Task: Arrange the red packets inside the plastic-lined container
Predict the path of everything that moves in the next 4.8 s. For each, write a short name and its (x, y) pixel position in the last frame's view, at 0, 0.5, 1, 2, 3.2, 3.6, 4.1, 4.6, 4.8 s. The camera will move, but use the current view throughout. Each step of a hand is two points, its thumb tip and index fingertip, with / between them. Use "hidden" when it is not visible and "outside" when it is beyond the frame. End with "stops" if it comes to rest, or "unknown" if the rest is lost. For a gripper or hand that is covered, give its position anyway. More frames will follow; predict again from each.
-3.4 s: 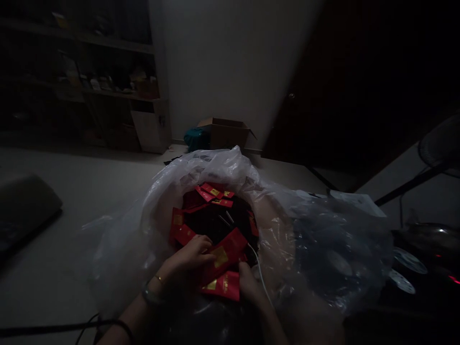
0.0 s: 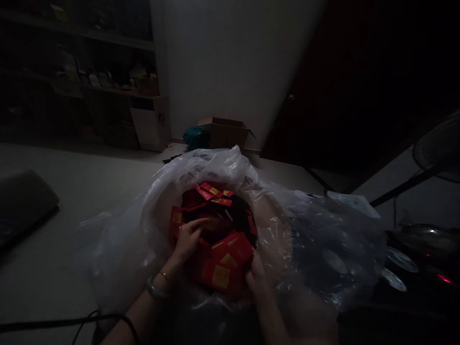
left hand: (204, 226)/(209, 221) (202, 223)/(208, 216) (204, 228)/(205, 214) (213, 228)/(212, 215) stops
right hand: (244, 246)/(240, 243) (250, 250)/(251, 239) (235, 232)/(238, 229) (217, 210)/(217, 215) (240, 221)/(233, 207) (234, 213)/(235, 211) (220, 209)/(219, 203) (222, 211)/(221, 204) (225, 211)/(222, 204)

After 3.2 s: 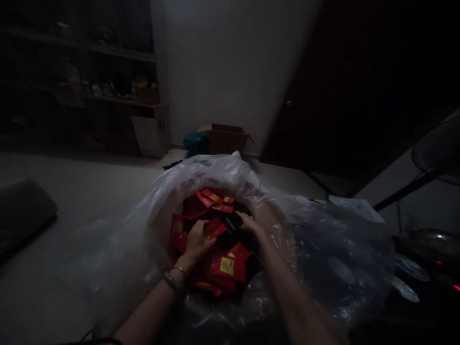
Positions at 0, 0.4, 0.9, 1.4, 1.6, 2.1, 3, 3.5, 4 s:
right hand: (242, 228)/(234, 214) (236, 220)/(237, 218) (222, 217)/(221, 210) (224, 219)/(223, 212) (227, 219)/(224, 212) (226, 225)/(219, 218) (216, 235)/(210, 229) (221, 221)/(217, 213) (222, 217)/(214, 206)

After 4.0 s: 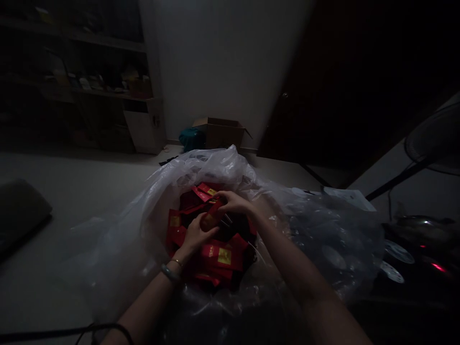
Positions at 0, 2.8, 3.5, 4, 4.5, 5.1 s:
right hand: (218, 211)/(210, 200) (235, 214)/(235, 214) (217, 203)/(214, 200) unknown

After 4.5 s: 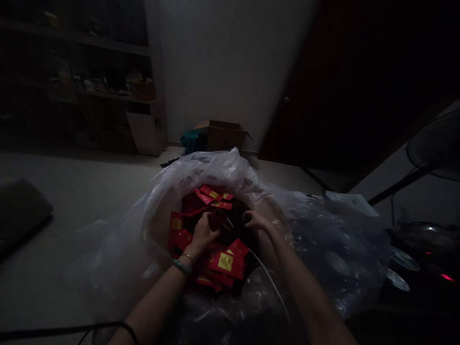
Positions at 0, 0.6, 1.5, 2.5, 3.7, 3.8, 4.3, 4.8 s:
left hand: (218, 228)/(213, 216) (218, 227)/(213, 215) (219, 226)/(212, 215) (223, 229)/(220, 220) (221, 227)/(220, 219) (222, 227)/(221, 219) (219, 218)/(219, 220) (215, 216)/(215, 216)
right hand: (241, 221)/(240, 218) (222, 211)/(216, 204) (238, 209)/(234, 206) (224, 208)/(220, 209) (212, 227)/(213, 222) (213, 224)/(211, 223) (217, 213)/(217, 207) (217, 215)/(217, 216)

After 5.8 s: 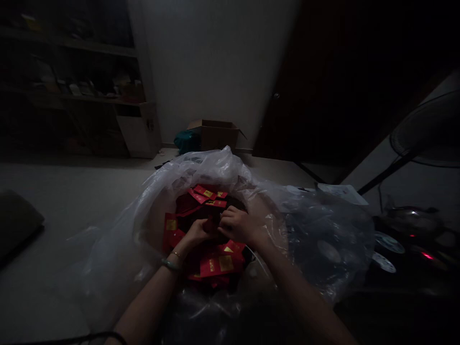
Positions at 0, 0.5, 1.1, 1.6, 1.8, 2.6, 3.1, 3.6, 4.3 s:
red foil packet with gold label: (212, 227) (213, 226) (212, 225) (212, 227) (209, 232) (206, 238) (206, 232) (205, 230) (205, 235)
black handheld heat sealer with white cord: hidden hidden hidden hidden hidden hidden (224, 223) (227, 212) (213, 212)
left hand: (219, 235)/(214, 233) (218, 237)/(218, 230) (218, 236)/(218, 230) (219, 235)/(221, 228) (217, 225)/(219, 223) (216, 227)/(214, 227) (212, 220)/(212, 221) (213, 219)/(212, 219) (215, 223)/(214, 221)
right hand: (218, 227)/(221, 231) (222, 229)/(220, 230) (219, 229)/(221, 229) (214, 219)/(216, 224) (211, 215)/(214, 220) (206, 215)/(207, 218) (223, 233)/(227, 224) (223, 218)/(227, 215) (212, 217)/(214, 220)

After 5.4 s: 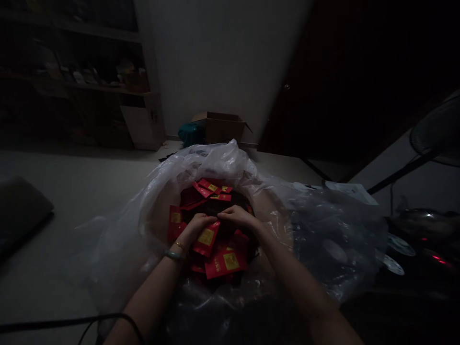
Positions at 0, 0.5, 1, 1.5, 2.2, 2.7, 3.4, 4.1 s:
red foil packet with gold label: (206, 237) (207, 235) (219, 228) (224, 229) (223, 252) (226, 253) hidden hidden
black handheld heat sealer with white cord: (219, 217) (231, 212) (232, 219) (242, 216) stops
red foil packet with gold label: hidden hidden hidden hidden (208, 265) (212, 261) (227, 228) (220, 218)
left hand: (219, 220)/(214, 222) (217, 216)/(213, 218) (214, 212)/(212, 214) (217, 212)/(213, 220) (201, 254)/(196, 264) (209, 263)/(209, 266) (229, 217)/(231, 216) (217, 211)/(215, 208)
right hand: (216, 216)/(220, 223) (228, 208)/(228, 214) (226, 211)/(224, 215) (223, 225)/(221, 220) (233, 262)/(228, 242) (240, 264)/(231, 248) (233, 223)/(227, 224) (228, 221)/(228, 211)

